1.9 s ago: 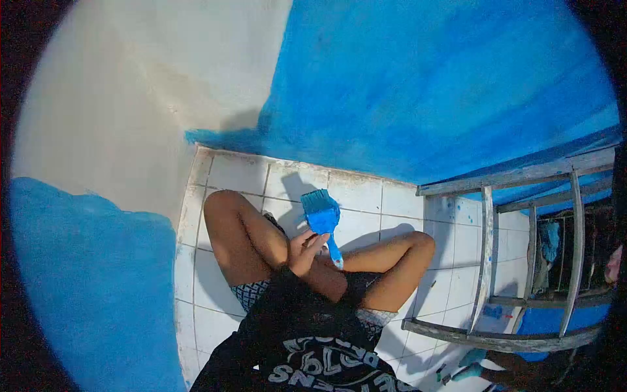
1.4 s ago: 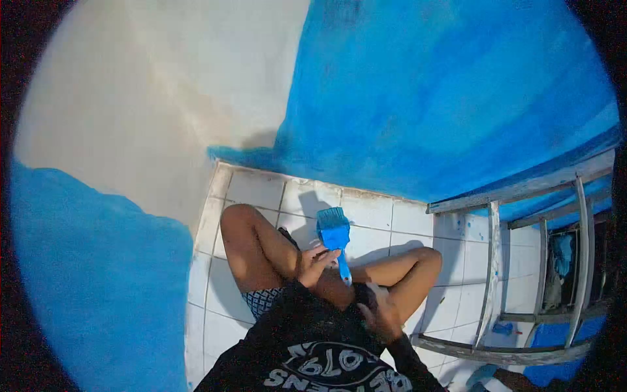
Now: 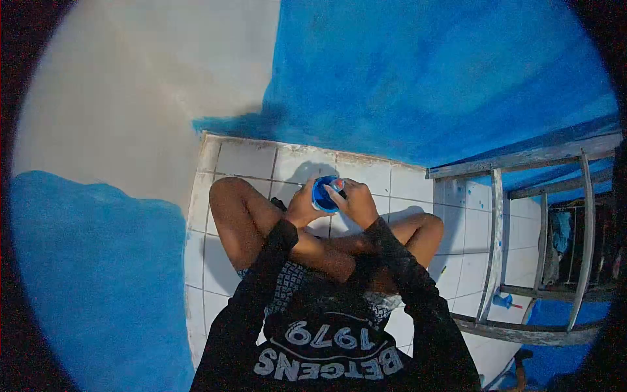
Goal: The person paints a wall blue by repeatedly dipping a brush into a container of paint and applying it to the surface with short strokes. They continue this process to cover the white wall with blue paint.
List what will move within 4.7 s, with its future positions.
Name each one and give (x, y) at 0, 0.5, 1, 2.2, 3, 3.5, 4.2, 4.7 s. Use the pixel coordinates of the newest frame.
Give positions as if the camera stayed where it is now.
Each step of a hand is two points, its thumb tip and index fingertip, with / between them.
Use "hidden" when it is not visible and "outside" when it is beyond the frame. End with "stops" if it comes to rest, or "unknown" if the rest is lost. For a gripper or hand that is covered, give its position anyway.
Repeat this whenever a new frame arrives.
blue paintbrush with red-tipped handle: (334, 189) (350, 186) (350, 195) (358, 186) (340, 191) (332, 191) (334, 193) (341, 195)
small cup of blue paint: (326, 195) (323, 192) stops
left hand: (334, 214)/(317, 169) (332, 208)/(319, 173) (327, 208)/(312, 176) (327, 208)/(310, 176) (326, 207)/(309, 174) (325, 203)/(307, 172) (325, 202)/(306, 172) (327, 208)/(311, 173)
right hand: (331, 191)/(336, 185) (374, 176)/(371, 184) (363, 189)/(364, 196) (373, 174)/(375, 177) (342, 191)/(348, 188) (335, 193)/(341, 189) (334, 195)/(337, 189) (348, 192)/(348, 193)

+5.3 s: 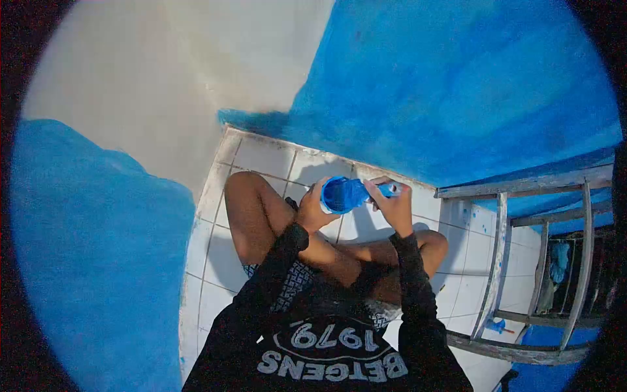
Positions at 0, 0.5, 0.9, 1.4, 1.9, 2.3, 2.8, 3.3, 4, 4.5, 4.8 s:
blue paintbrush with red-tipped handle: (364, 192) (361, 201) (360, 201) (359, 204) (379, 193) (381, 171) (353, 167) (351, 175) (414, 193) (385, 165) (345, 146)
small cup of blue paint: (336, 196) (338, 197) (339, 199) (338, 201) (334, 192) (321, 173) (307, 168) (314, 172) (347, 195) (322, 172) (281, 157)
left hand: (340, 212)/(330, 178) (340, 215)/(330, 179) (341, 216)/(331, 180) (340, 218)/(333, 181) (340, 208)/(324, 177) (329, 190)/(309, 163) (307, 186)/(295, 154) (319, 191)/(306, 155) (364, 213)/(332, 178) (329, 193)/(310, 147) (288, 177)/(274, 141)
right hand: (367, 185)/(367, 184) (368, 196)/(369, 197) (361, 199)/(363, 202) (364, 198)/(367, 203) (403, 198)/(393, 200) (410, 179)/(393, 181) (384, 166)/(373, 167) (366, 172)/(365, 180) (451, 194)/(425, 189) (407, 170)/(407, 169) (370, 143)/(370, 147)

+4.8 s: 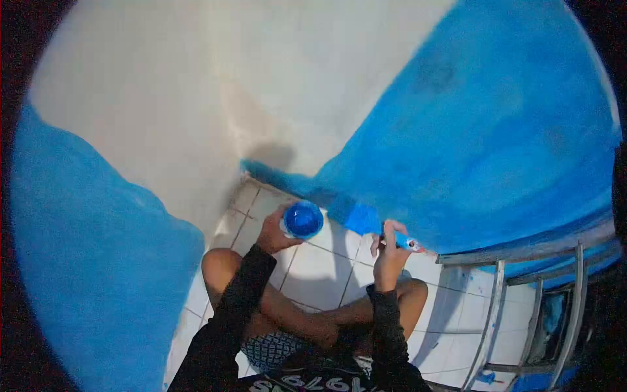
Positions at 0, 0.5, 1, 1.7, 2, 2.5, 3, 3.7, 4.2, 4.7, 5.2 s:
blue paintbrush with red-tipped handle: (368, 222) (328, 219) (334, 213) (344, 219) (385, 203) (409, 174) (349, 208) (364, 189) (338, 202) (367, 178) (402, 165)
small cup of blue paint: (303, 220) (305, 209) (313, 219) (320, 224) (314, 218) (313, 218) (308, 213) (307, 217) (300, 209) (293, 206) (289, 203)
left hand: (307, 240)/(298, 204) (307, 225)/(298, 193) (311, 235)/(308, 202) (320, 241)/(313, 206) (316, 234)/(305, 201) (315, 234)/(306, 201) (314, 229)/(299, 199) (312, 230)/(298, 201) (309, 223)/(290, 195) (303, 218)/(283, 194) (300, 215)/(279, 193)
right hand: (391, 223)/(390, 225) (344, 218)/(346, 218) (331, 204)/(337, 211) (349, 216)/(352, 215) (387, 215)/(390, 202) (407, 193)/(414, 173) (352, 232)/(347, 213) (364, 208)/(365, 190) (342, 224)/(335, 203) (370, 193)/(369, 177) (397, 179)/(408, 173)

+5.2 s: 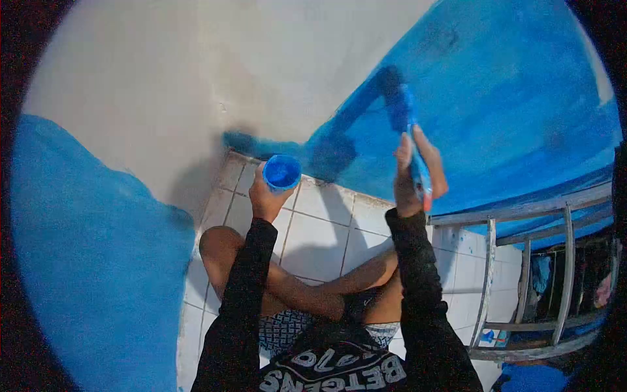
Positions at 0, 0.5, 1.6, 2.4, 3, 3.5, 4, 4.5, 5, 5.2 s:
blue paintbrush with red-tipped handle: (408, 123) (329, 171) (365, 139) (335, 168) (301, 180) (373, 161) (411, 126) (426, 135) (350, 153) (428, 116)
small cup of blue paint: (281, 173) (277, 173) (272, 170) (268, 170) (265, 170) (271, 168) (268, 176) stops
left hand: (294, 185)/(270, 163) (290, 183)/(265, 162) (286, 180)/(259, 161) (281, 179)/(255, 163) (279, 178)/(251, 162) (285, 176)/(259, 159) (283, 185)/(255, 166) (285, 187)/(259, 173) (283, 184)/(256, 167) (282, 185)/(254, 169)
right hand: (403, 137)/(414, 130) (333, 191)/(334, 173) (365, 153)/(371, 144) (336, 177)/(341, 168) (300, 197)/(303, 184) (373, 175)/(376, 159) (402, 141)/(415, 134) (419, 145)/(433, 144) (355, 165)/(357, 154) (424, 124)/(436, 112)

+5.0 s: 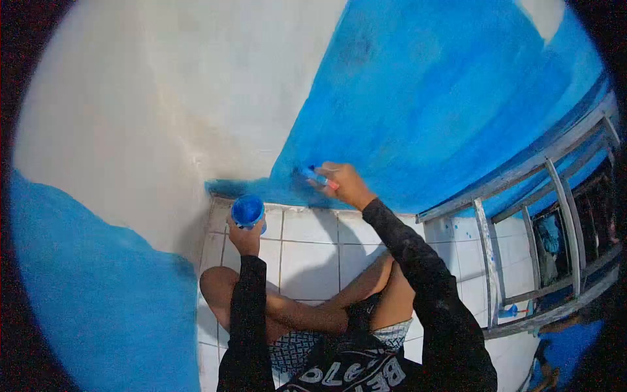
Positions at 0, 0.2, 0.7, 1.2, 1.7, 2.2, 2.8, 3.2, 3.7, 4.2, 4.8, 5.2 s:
blue paintbrush with red-tipped handle: (312, 175) (360, 124) (348, 125) (318, 136) (365, 55) (297, 176) (378, 36) (301, 187) (362, 24) (309, 167) (355, 125) (337, 161)
small cup of blue paint: (248, 212) (248, 212) (255, 212) (259, 216) (260, 214) (255, 216) (256, 212) (259, 215) (260, 213) (258, 216) (266, 214) (265, 217)
left hand: (263, 216)/(236, 206) (263, 218)/(235, 208) (269, 218)/(243, 208) (275, 223)/(249, 210) (274, 221)/(248, 210) (270, 221)/(245, 212) (270, 219)/(245, 209) (272, 221)/(248, 210) (273, 219)/(249, 209) (271, 224)/(245, 213) (280, 221)/(256, 207) (277, 225)/(254, 210)
right hand: (319, 185)/(319, 175) (360, 132)/(364, 118) (352, 139)/(348, 116) (326, 148)/(325, 138) (372, 74)/(366, 51) (307, 185)/(302, 173) (390, 52)/(386, 29) (308, 194)/(306, 186) (374, 36)/(367, 8) (322, 176)/(311, 161) (362, 142)/(356, 125) (349, 174)/(343, 157)

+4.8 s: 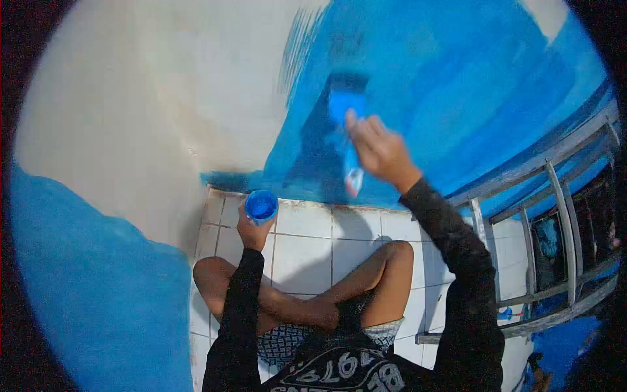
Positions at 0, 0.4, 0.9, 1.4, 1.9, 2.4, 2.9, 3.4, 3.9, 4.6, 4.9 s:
blue paintbrush with red-tipped handle: (348, 121) (330, 156) (455, 21) (316, 188) (294, 174) (448, 5) (370, 104) (321, 202) (422, 89) (379, 138) (339, 201)
right hand: (355, 137)/(349, 120) (342, 169)/(336, 152) outside (324, 200)/(317, 185) (304, 184)/(298, 168) outside (381, 126)/(375, 101) (328, 213)/(323, 197) (421, 98)/(427, 83) (385, 154)/(383, 133) (346, 211)/(342, 198)

